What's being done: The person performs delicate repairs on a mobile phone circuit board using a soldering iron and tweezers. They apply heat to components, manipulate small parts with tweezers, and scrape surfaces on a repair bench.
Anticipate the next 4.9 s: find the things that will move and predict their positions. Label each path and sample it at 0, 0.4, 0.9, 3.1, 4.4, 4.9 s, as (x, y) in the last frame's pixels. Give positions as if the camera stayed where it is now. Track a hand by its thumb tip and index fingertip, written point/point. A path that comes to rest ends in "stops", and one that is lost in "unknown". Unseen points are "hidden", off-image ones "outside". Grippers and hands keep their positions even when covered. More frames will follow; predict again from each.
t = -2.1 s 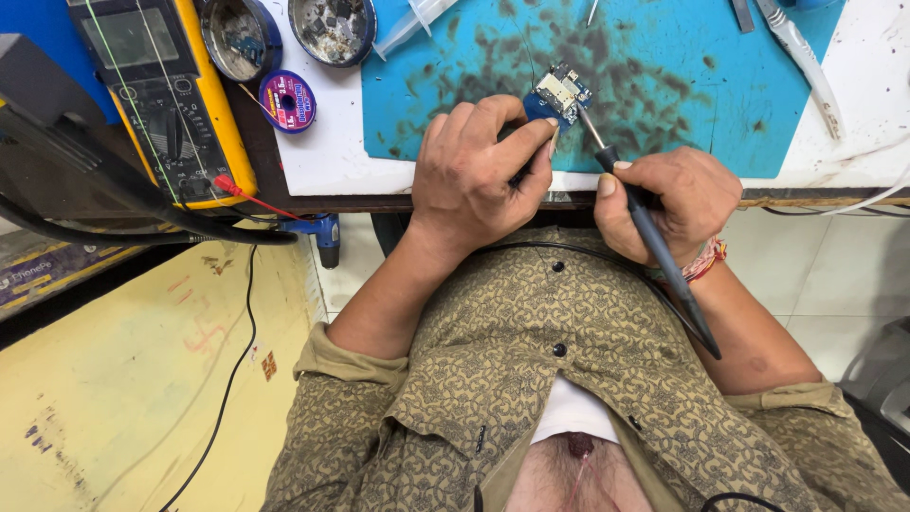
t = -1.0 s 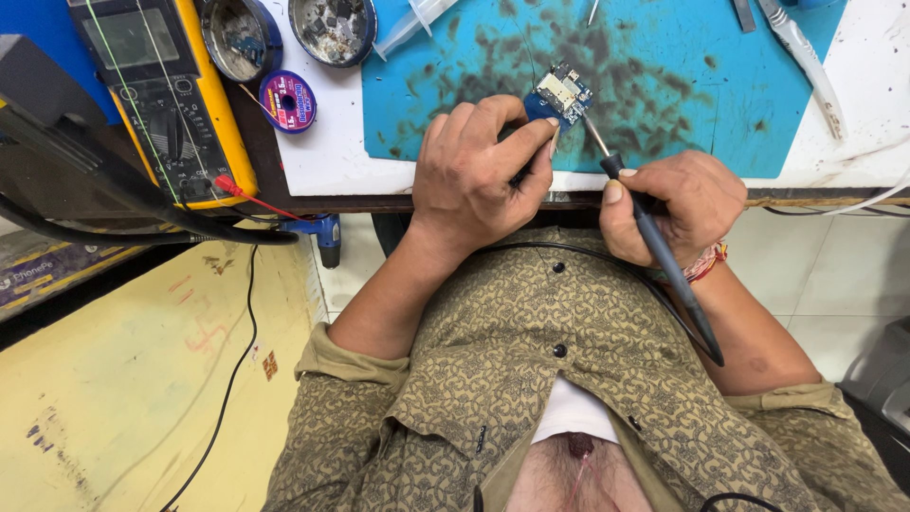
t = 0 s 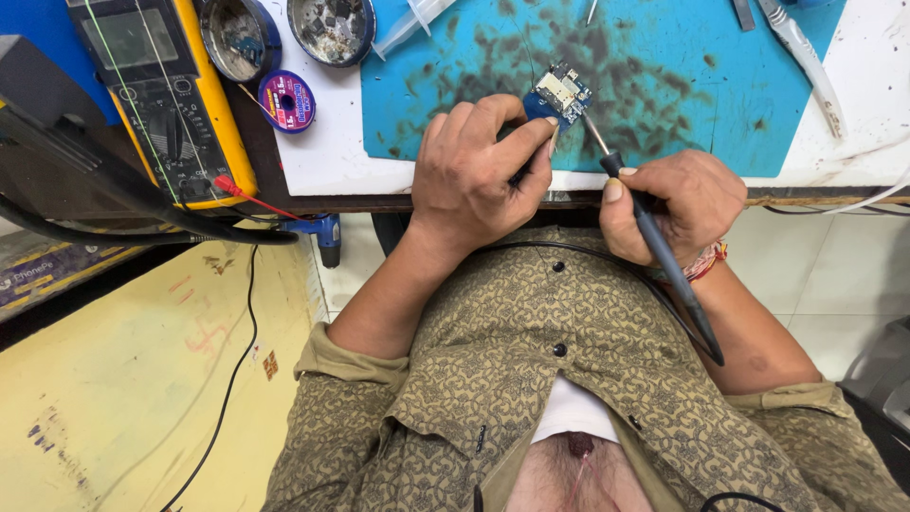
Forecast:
dark-handled soldering iron: (644, 220) (645, 223) (662, 234) hidden outside outside
left hand: (548, 145)/(549, 125) (549, 147)/(549, 124) (548, 147)/(547, 123) (490, 148)/(498, 123) (516, 146)/(515, 118) (511, 143)/(510, 117)
right hand: (616, 173)/(633, 178) (613, 175)/(633, 179) (628, 175)/(646, 173) outside outside outside

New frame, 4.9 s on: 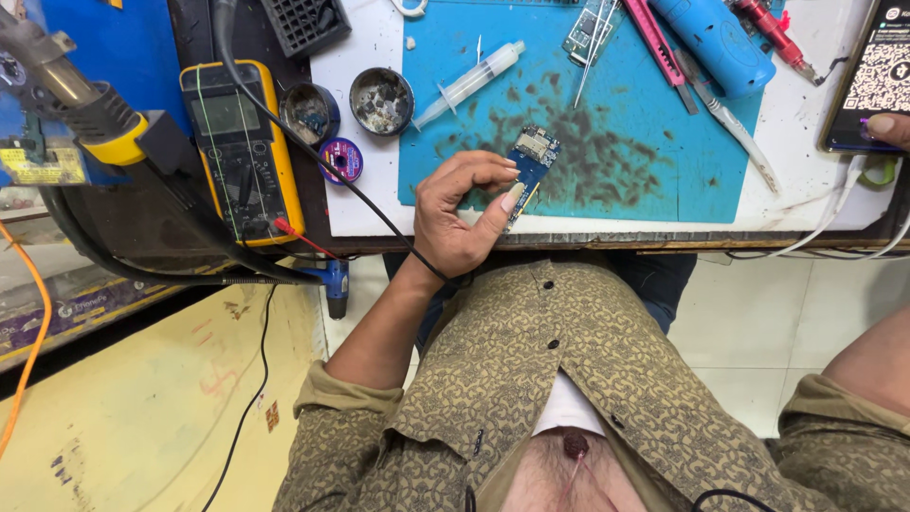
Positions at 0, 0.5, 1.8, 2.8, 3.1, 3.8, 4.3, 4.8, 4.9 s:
blue phone circuit board: (529, 166) (523, 166) (529, 167) (567, 169) stops
white and grey toothbrush: (728, 119) (728, 119) (728, 119) (728, 119) (705, 145) (655, 202) (650, 197) (656, 173) (669, 161)
left hand: (509, 196)/(509, 176) (374, 237)/(395, 235) (530, 199)/(512, 151) (551, 196)/(562, 155) (546, 197)/(564, 164) (551, 201)/(558, 165) stops

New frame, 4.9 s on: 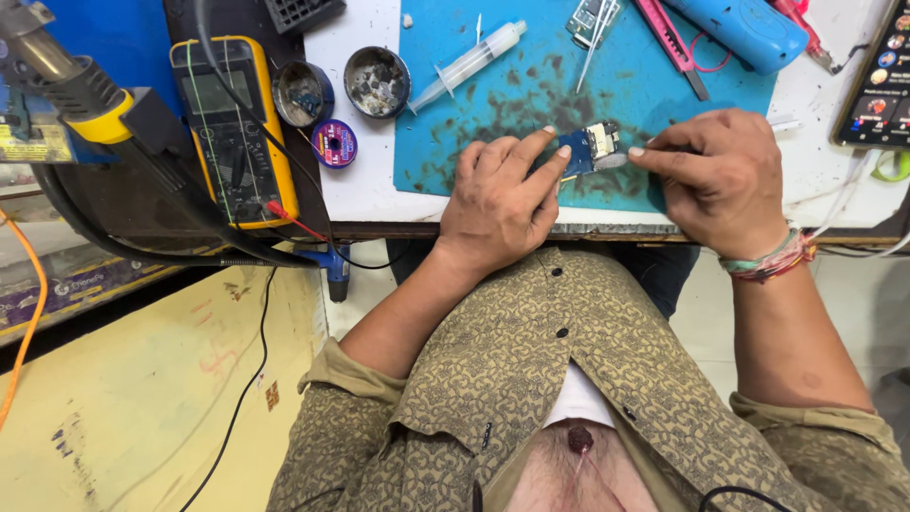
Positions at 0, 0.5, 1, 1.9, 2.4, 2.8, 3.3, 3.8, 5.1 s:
blue phone circuit board: (577, 151) (576, 151) (572, 152) (564, 153) (560, 155) (562, 147) (564, 143) (567, 148) (559, 149)
white and grey toothbrush: (682, 144) (675, 138) (669, 142) (663, 146) (626, 168) (659, 151) (630, 148) (635, 160) (640, 159)
left hand: (554, 188)/(564, 151) (553, 189)/(564, 152) (550, 188)/(561, 150) (542, 186)/(554, 149) stops
right hand: (666, 170)/(627, 159) (658, 168)/(620, 160) (652, 169)/(615, 163) (651, 173)/(614, 157) (623, 189)/(591, 175) (655, 172)/(626, 159) (637, 166)/(605, 159) (632, 176)/(600, 166) (639, 172)/(609, 167)

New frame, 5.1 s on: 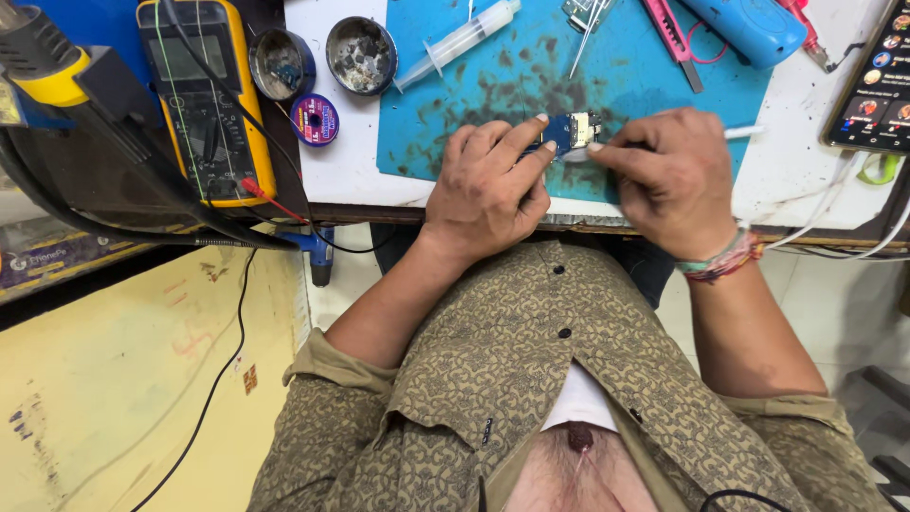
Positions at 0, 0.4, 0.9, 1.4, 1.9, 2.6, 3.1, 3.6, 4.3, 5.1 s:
blue phone circuit board: (557, 135) (558, 135) (560, 136) (579, 132) (571, 143) (568, 146) (572, 144) (571, 142) (570, 136) (573, 132)
white and grey toothbrush: (650, 144) (665, 142) (637, 165) (650, 179) (662, 192) (621, 191) (626, 214) (622, 200) (619, 184) (615, 165)
left hand: (537, 178)/(548, 145) (538, 177)/(550, 144) (540, 178)/(551, 144) (572, 175)/(581, 120) (573, 175)/(580, 135) (571, 177)/(575, 138) (573, 170)/(576, 133) stops
right hand: (637, 163)/(607, 156) (634, 162)/(600, 154) (639, 177)/(618, 161) (859, 96)/(882, 66) (656, 141)/(657, 115) (611, 166)/(595, 126) (621, 178)/(601, 126) (620, 177)/(600, 126) (613, 185)/(592, 134) (615, 166)/(599, 127)

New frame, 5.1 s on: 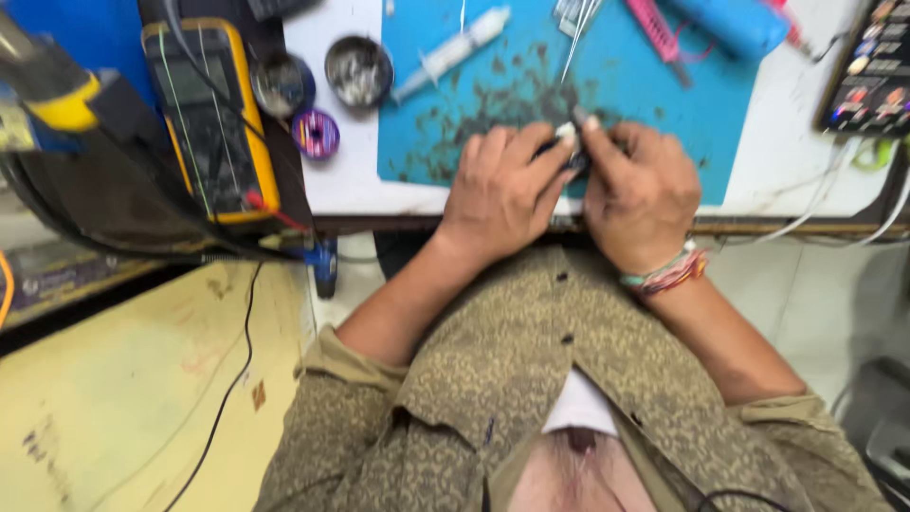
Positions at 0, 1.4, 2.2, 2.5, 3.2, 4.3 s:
white and grey toothbrush: (607, 174) (611, 186) (611, 192) (611, 193) (607, 187) (599, 184)

